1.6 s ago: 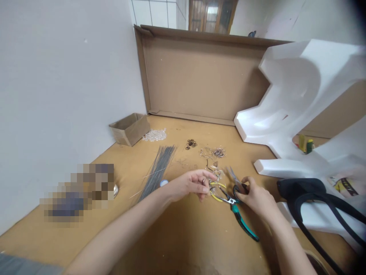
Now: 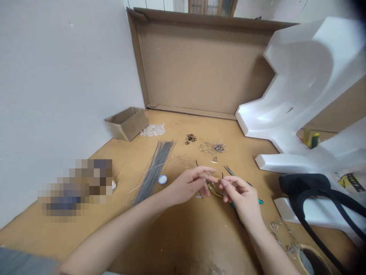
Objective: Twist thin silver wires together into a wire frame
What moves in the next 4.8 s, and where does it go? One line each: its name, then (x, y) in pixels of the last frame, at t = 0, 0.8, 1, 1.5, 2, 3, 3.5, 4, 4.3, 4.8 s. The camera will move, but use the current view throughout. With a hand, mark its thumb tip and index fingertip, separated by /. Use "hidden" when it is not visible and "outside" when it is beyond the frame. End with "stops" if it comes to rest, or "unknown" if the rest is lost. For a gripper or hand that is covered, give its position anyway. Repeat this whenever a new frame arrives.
silver wire frame: (206, 184) (209, 188) (210, 187) (210, 191) (208, 202) (207, 205) (209, 200) (212, 200) (211, 201) (206, 204)
left hand: (210, 180)/(217, 173) (212, 185)/(221, 184) (212, 185)/(220, 183) (211, 192)/(217, 191) (212, 192)/(214, 192) (212, 191)/(214, 196) (214, 189)/(217, 189) (213, 189)/(213, 194) (213, 192)/(211, 197) (215, 197)/(217, 190)
right hand: (221, 180)/(221, 182) (217, 185)/(215, 188) (215, 187)/(213, 189) (218, 189)/(218, 192) (216, 197)/(218, 202) (211, 196)/(210, 194) (220, 187)/(221, 190) (218, 187)/(219, 190) (217, 190)/(222, 192) (216, 193)/(221, 195)

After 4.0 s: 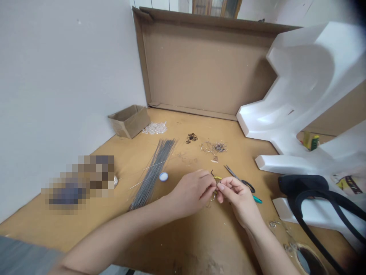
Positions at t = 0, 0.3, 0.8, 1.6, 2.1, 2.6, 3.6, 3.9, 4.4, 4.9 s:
silver wire frame: (212, 196) (211, 198) (207, 200) (209, 211) (211, 209) (215, 193) (215, 190) (214, 188) (205, 204) (201, 203)
left hand: (214, 186)/(213, 192) (214, 189)/(211, 194) (215, 194)/(218, 188) (220, 184)/(219, 186) (221, 185)/(217, 189) (203, 167)/(202, 171) (209, 170)/(207, 175) (212, 175)/(211, 179) (215, 180)/(212, 184) (215, 181)/(212, 184)
right hand: (219, 184)/(220, 187) (218, 187)/(222, 189) (216, 190)/(221, 193) (221, 191)/(219, 191) (223, 190)/(220, 188) (229, 184)/(229, 186) (222, 184)/(221, 186) (225, 183)/(224, 185) (217, 195)/(209, 191) (217, 196)/(212, 195)

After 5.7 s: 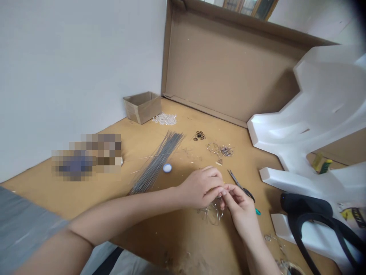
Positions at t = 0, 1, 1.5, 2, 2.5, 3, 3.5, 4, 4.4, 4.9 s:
silver wire frame: (212, 209) (211, 206) (213, 204) (208, 213) (216, 221) (215, 209) (222, 190) (217, 190) (218, 184) (223, 185)
left hand: (221, 188)/(222, 196) (219, 192)/(219, 195) (214, 195)/(214, 198) (220, 199)/(221, 191) (224, 202)/(225, 201) (222, 193)/(228, 191) (217, 174)/(215, 177) (215, 166)/(212, 168) (214, 163)/(211, 166) (212, 182)/(219, 183)
right hand: (222, 190)/(220, 192) (223, 192)/(222, 193) (223, 192)/(226, 194) (222, 195)/(225, 197) (229, 192)/(231, 194) (228, 196)/(229, 195) (245, 188)/(249, 191) (234, 186)/(231, 185) (228, 184)/(225, 185) (234, 182)/(232, 181)

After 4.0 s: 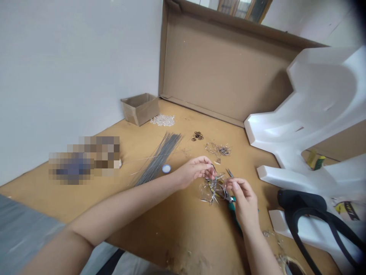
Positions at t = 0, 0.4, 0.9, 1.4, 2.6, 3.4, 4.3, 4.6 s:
silver wire frame: (216, 189) (217, 183) (221, 184) (222, 177) (224, 177) (228, 179) (224, 183) (221, 180)
left hand: (214, 165)/(210, 167) (212, 162)/(209, 165) (211, 181)/(217, 182) (212, 173)/(219, 173) (213, 170)/(213, 165) (219, 189)/(227, 185) (210, 179)/(219, 176) (210, 170)/(215, 168)
right hand: (232, 183)/(229, 183) (227, 182)/(224, 183) (232, 180)/(230, 179) (231, 188)/(234, 170) (233, 183)/(238, 169) (222, 186)/(235, 171) (216, 192)/(220, 175) (229, 194)/(230, 182)

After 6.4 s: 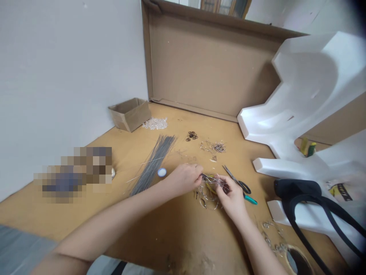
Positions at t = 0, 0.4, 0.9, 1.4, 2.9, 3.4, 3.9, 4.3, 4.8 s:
silver wire frame: (209, 190) (209, 190) (201, 195) (195, 194) (199, 188) stops
small black band: hidden hidden hidden hidden hidden hidden (197, 138) (198, 143) (219, 148)
left hand: (199, 175)/(198, 177) (203, 173)/(203, 177) (193, 178)/(188, 183) (189, 182)/(186, 181) (190, 179)/(185, 180) (190, 178)/(185, 178) (187, 170)/(184, 175) (191, 155)/(189, 153) (218, 148)/(217, 151)
right hand: (218, 184)/(215, 179) (215, 182)/(215, 180) (208, 188)/(205, 174) (201, 135)/(202, 134) (196, 138)/(198, 136) (196, 137)/(197, 135) (196, 137)/(197, 136) (198, 143)/(198, 145) (219, 152)/(220, 152)

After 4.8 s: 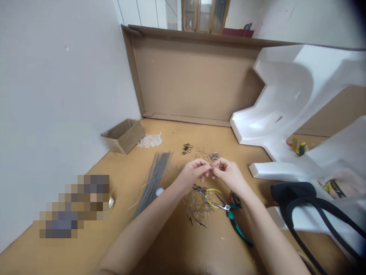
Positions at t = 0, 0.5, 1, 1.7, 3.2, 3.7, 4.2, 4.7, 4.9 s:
silver wire frame: (198, 205) (198, 205) (198, 205) (198, 205) (198, 205) (196, 205) (203, 198) (216, 172) (218, 169)
black-handled scissors: (232, 196) (235, 191) (232, 191) (222, 190) hidden (232, 189) stops
small black band: (211, 167) (211, 169) (205, 165) (212, 177) (207, 171) hidden hidden hidden hidden
left hand: (210, 167)/(209, 170) (210, 173)/(212, 171) (205, 171)/(207, 165) (212, 180)/(214, 178) (208, 172)/(206, 172) (183, 181)/(186, 184) (192, 178)/(196, 180) (204, 166)/(204, 170) (206, 165)/(206, 169)
right hand: (212, 170)/(213, 169) (240, 197)/(237, 193) (232, 197)/(226, 190) (226, 196)/(215, 190) (203, 178)/(201, 175) (194, 189)/(194, 194) (208, 182)/(209, 188) (232, 173)/(230, 173) (235, 171)/(233, 170)

